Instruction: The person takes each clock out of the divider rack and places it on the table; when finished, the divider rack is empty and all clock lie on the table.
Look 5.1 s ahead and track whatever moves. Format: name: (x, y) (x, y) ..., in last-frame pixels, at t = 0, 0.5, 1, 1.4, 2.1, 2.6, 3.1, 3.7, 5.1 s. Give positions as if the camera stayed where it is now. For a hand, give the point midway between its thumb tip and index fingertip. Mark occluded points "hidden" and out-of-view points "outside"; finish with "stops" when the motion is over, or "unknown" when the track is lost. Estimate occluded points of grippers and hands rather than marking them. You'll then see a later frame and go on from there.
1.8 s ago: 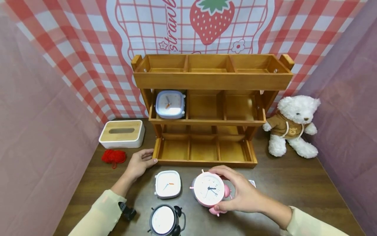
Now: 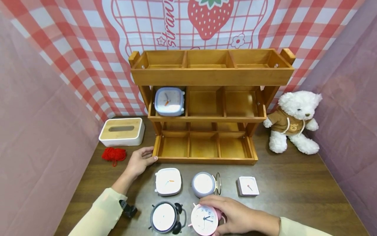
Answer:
light blue square alarm clock: (169, 102) (169, 102) (169, 102) (169, 102) (169, 102) (167, 100) (164, 100) (165, 99) (222, 157)
right hand: (205, 218) (206, 202) (195, 157) (186, 134) (177, 113) (169, 109) (163, 104) (164, 102) (226, 164)

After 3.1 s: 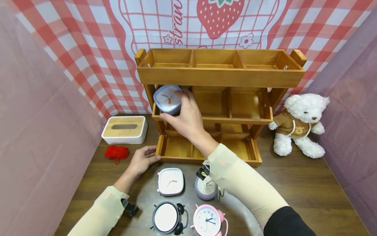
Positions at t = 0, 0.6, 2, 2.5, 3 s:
light blue square alarm clock: (168, 99) (170, 98) (226, 158) (249, 191) (255, 214)
right hand: (168, 104) (170, 101) (232, 166) (255, 198) (261, 219)

